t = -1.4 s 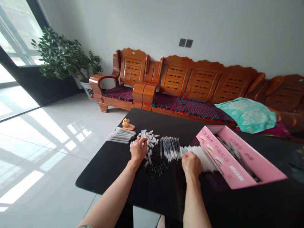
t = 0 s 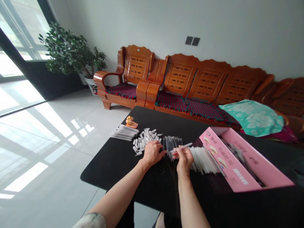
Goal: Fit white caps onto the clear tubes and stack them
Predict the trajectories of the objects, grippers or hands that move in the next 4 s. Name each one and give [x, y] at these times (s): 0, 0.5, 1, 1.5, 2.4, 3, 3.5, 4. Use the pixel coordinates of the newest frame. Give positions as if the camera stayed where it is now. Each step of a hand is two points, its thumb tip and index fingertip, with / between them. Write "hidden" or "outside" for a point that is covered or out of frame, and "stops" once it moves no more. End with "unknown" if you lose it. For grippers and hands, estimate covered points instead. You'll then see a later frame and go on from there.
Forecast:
clear pen tube: [182, 148] [181, 148] [183, 148] [191, 148] [189, 148] [185, 147] [186, 148] [181, 147]
thin pen refill: hidden [166, 147] [164, 137] [163, 144] [166, 145] [168, 145] [183, 148] [179, 147]
left hand: [166, 151]/[162, 150] [163, 151]/[162, 150] [157, 143]/[157, 144] [156, 143]/[157, 143] [157, 143]/[158, 144] [159, 144]/[160, 144] [156, 142]/[157, 142] [162, 153]/[162, 153]
right hand: [179, 148]/[180, 147] [178, 149]/[179, 147] [180, 148]/[181, 147] [190, 148]/[191, 148] [186, 147]/[186, 146] [182, 147]/[183, 146] [183, 147]/[184, 146] [179, 148]/[179, 146]

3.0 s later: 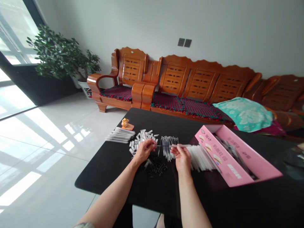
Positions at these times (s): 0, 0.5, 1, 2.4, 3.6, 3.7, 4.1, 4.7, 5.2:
clear pen tube: [181, 146] [182, 148] [177, 146] [172, 146] stops
thin pen refill: [164, 146] [179, 147] [175, 146] [171, 146] [171, 146] [171, 146] [171, 146] hidden hidden
left hand: [155, 145]/[156, 145] [152, 143]/[154, 143] [159, 154]/[159, 153] [160, 149]/[158, 148] [158, 146]/[157, 145] [158, 147]/[157, 146] [158, 147]/[158, 146] [160, 149]/[158, 148] [161, 149]/[158, 148]
right hand: [178, 146]/[179, 146] [179, 147]/[180, 145] [175, 147]/[175, 145] [170, 147]/[171, 146] stops

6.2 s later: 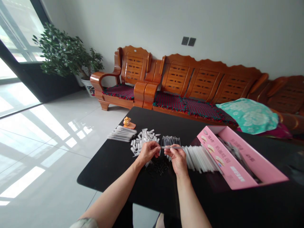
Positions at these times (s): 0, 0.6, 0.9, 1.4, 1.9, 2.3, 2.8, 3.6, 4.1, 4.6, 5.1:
clear pen tube: [173, 148] [173, 149] [172, 148] [173, 148] [172, 148] [172, 148] [172, 148] [177, 148] [173, 147] [165, 148] [159, 149]
small black pen tip: [161, 148] [162, 149] [161, 147] [161, 147] [161, 148] [161, 148] [161, 148] [166, 148] [174, 134] [160, 140] [153, 142]
white pen cap: hidden hidden hidden hidden hidden hidden hidden hidden [143, 138] [145, 131] [150, 139]
left hand: [161, 147]/[160, 149] [162, 150]/[161, 149] [161, 146]/[159, 150] [161, 147]/[159, 150] [161, 147]/[159, 151] [161, 148]/[159, 151] [162, 149]/[160, 149] [156, 143]/[156, 140] [147, 140]/[145, 138] [150, 138]/[148, 133] [153, 139]/[154, 138]
right hand: [171, 148]/[172, 147] [172, 148]/[173, 147] [172, 147]/[173, 147] [172, 147]/[173, 147] [172, 147]/[172, 147] [171, 148]/[172, 147] [171, 147]/[172, 147] [174, 148]/[175, 148] [174, 147]/[170, 144] [166, 151]/[163, 148] [161, 153]/[158, 148]

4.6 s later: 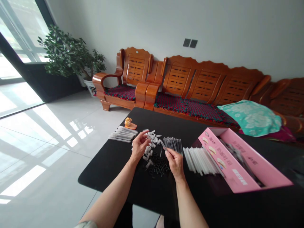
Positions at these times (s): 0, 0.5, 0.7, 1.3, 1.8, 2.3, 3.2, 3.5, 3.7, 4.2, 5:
clear pen tube: [166, 149] [160, 150] [160, 150] [159, 149] [131, 131] [123, 129] hidden hidden hidden hidden hidden
small black pen tip: [161, 141] [154, 143] hidden hidden hidden hidden hidden hidden hidden hidden hidden
white pen cap: [146, 132] [151, 139] [153, 142] [154, 143] [123, 129] [115, 127] hidden hidden hidden hidden hidden
left hand: [151, 139]/[149, 134] [154, 140]/[155, 139] [155, 141]/[156, 141] [156, 141]/[157, 142] [129, 129]/[128, 129] [116, 125]/[115, 125] [145, 139]/[146, 137] [147, 143]/[149, 143] [146, 142]/[148, 143] [145, 143]/[147, 143] [148, 144]/[150, 144]
right hand: [167, 152]/[164, 149] [162, 154]/[159, 149] [163, 154]/[159, 150] [163, 153]/[159, 154] [166, 152]/[164, 151] [166, 152]/[164, 152] [179, 150]/[178, 150] [186, 151]/[186, 151] [187, 156]/[189, 154] [187, 158]/[189, 160] [183, 150]/[182, 151]

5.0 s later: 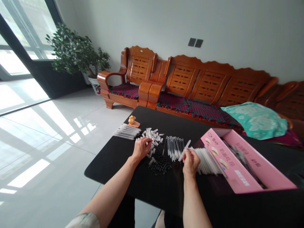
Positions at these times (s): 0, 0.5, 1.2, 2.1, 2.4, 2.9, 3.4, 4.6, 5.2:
clear pen tube: [185, 150] [184, 149] [183, 149] [193, 148] [193, 149] [190, 148] [188, 149] [188, 149] [181, 148]
thin pen refill: hidden hidden [164, 143] [172, 146] [174, 147] [173, 147] [181, 148] [185, 149] [178, 148]
white pen cap: hidden hidden hidden hidden hidden hidden hidden [151, 137] [163, 146]
left hand: [151, 142]/[152, 142] [166, 150]/[162, 149] [160, 147]/[160, 147] [162, 147]/[163, 147] [163, 149]/[164, 149] [162, 147]/[164, 148] [157, 140]/[160, 138] [153, 139]/[153, 136] [164, 146]/[162, 146]
right hand: [186, 149]/[185, 150] [185, 148]/[183, 149] [183, 148]/[182, 150] [191, 149]/[192, 147] [189, 149]/[191, 147] [187, 149]/[188, 147] [185, 150]/[186, 148] [186, 150]/[187, 148] [178, 150]/[178, 147]

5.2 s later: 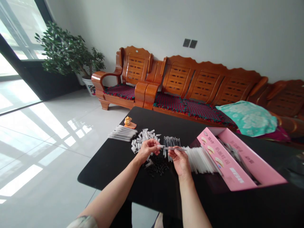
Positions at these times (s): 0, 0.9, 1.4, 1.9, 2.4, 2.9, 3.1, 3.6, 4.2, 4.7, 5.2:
left hand: [161, 147]/[159, 146] [158, 144]/[156, 144] [157, 148]/[158, 145] [161, 147]/[160, 147] [163, 149]/[161, 148] [163, 148]/[161, 148] [163, 149]/[161, 148] [164, 149]/[162, 147] [164, 150]/[162, 150] [163, 150]/[161, 149] [164, 151]/[162, 140]

